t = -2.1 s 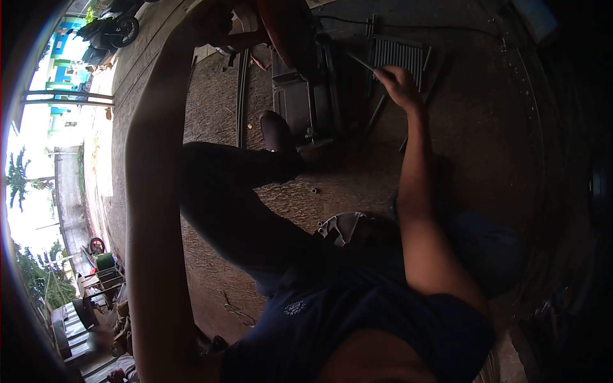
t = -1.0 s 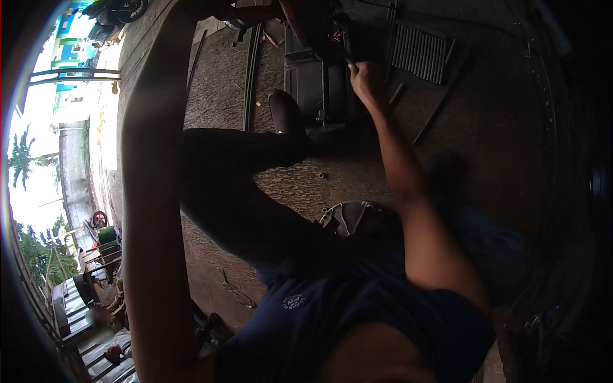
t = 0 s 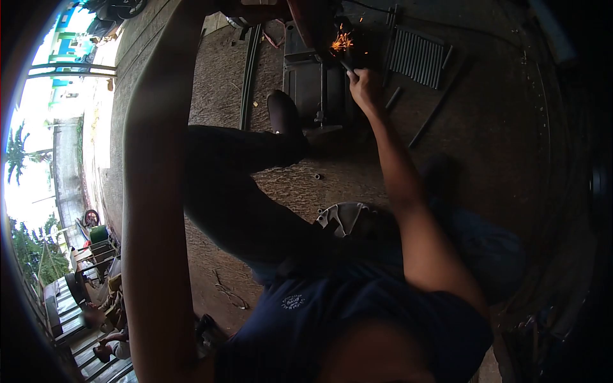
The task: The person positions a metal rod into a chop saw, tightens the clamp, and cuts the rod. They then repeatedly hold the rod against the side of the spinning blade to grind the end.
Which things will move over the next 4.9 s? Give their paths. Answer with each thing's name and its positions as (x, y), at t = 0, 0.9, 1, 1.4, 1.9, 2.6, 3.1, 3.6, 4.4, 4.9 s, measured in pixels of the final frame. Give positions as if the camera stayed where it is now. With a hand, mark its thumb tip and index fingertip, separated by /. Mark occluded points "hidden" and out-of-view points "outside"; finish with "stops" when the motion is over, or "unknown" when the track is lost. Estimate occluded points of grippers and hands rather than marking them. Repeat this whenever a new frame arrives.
short metal rod: (351, 73) (375, 80) (375, 82) (363, 83) (354, 79) (352, 70) (360, 85) (366, 83) (356, 67) (356, 67)
right hand: (348, 71)/(354, 73) (371, 70)/(365, 78) (370, 70)/(364, 78) (358, 68)/(353, 77) (347, 71)/(347, 82) (349, 67)/(353, 75) (358, 76)/(354, 85) (360, 70)/(356, 77) (354, 65)/(355, 69) (354, 66)/(356, 67)

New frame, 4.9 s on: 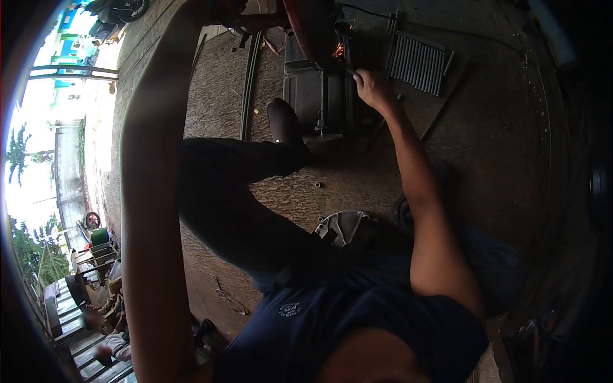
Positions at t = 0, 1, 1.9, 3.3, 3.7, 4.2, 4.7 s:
short metal rod: (356, 76) (381, 76) (383, 71) (363, 67) stops
left hand: outside outside (271, 8)/outside (278, 16)/outside (277, 19)/outside (273, 21)/outside (271, 22)/outside
right hand: (354, 75)/(357, 75) (379, 80)/(376, 73) (386, 71)/(375, 71) (360, 66)/(363, 67) stops

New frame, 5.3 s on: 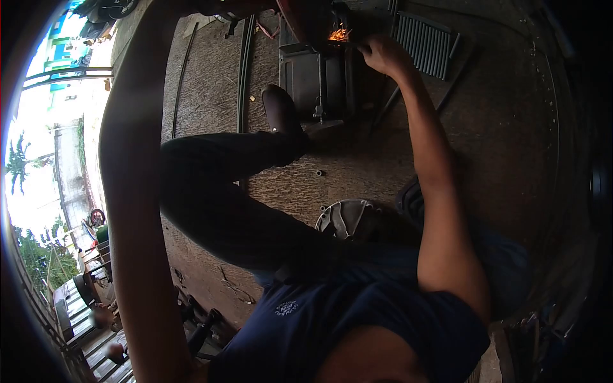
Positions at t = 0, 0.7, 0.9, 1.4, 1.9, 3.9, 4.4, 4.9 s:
short metal rod: (362, 46) (362, 45) (363, 44) (359, 48) (371, 56) (362, 44) stops
left hand: (252, 4)/outside (251, 4)/outside (251, 1)/outside outside outside outside unknown
right hand: (361, 47)/(365, 46) (359, 45)/(363, 43) (359, 44)/(364, 43) (359, 47)/(364, 47) (375, 59)/(371, 58) (361, 44)/(360, 39) unknown

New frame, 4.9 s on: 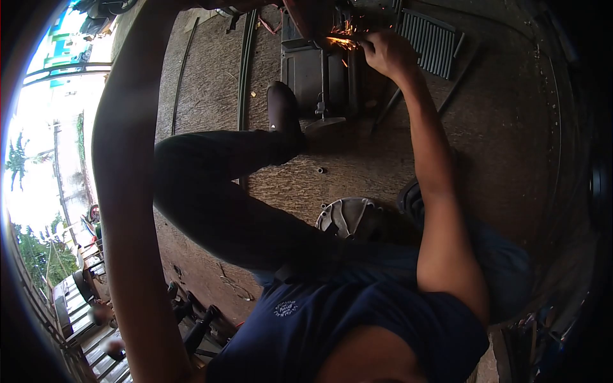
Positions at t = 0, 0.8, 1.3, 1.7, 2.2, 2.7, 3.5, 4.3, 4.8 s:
short metal rod: (366, 41) (366, 43) (365, 41) (365, 43) (381, 53) (379, 43) (366, 38) stops
right hand: (361, 41)/(369, 42) (361, 42)/(367, 44) (362, 42)/(369, 41) (362, 42)/(366, 41) (387, 56)/(378, 57) (376, 42)/(376, 40) (366, 38)/(365, 35) stops

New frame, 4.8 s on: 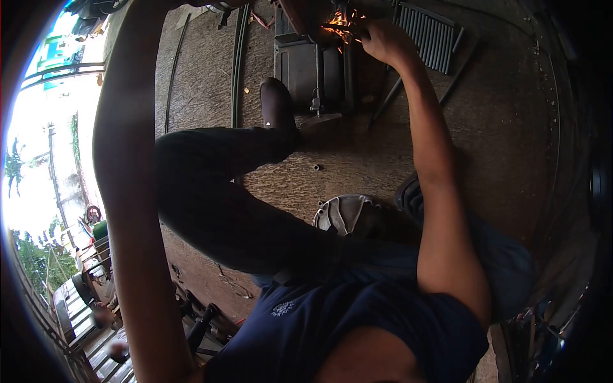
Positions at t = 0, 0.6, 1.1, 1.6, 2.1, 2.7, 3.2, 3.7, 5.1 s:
short metal rod: (361, 33) (361, 33) (359, 30) (362, 34) (375, 54) (366, 29) stops
right hand: (363, 33)/(363, 30) (362, 33)/(364, 31) (360, 29)/(364, 30) (362, 32)/(365, 32) (382, 54)/(375, 63) (360, 28)/(366, 25) (350, 21)/(349, 11) (361, 23)/(357, 17) (364, 29)/(364, 26)

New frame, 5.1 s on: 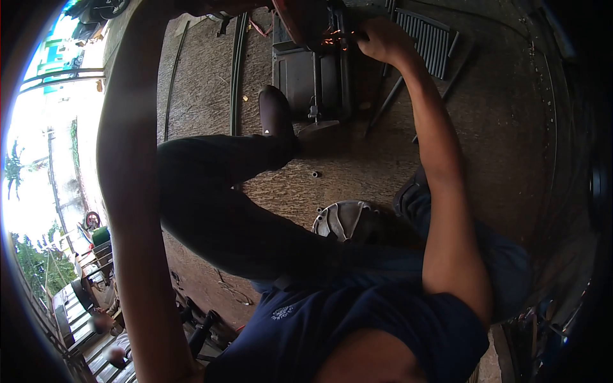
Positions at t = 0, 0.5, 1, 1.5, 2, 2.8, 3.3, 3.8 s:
short metal rod: (358, 35) (358, 64) (376, 56) (395, 49) (414, 43) (424, 37) (426, 31) (372, 58)
right hand: (360, 37)/(360, 34) (360, 66)/(356, 66) unknown

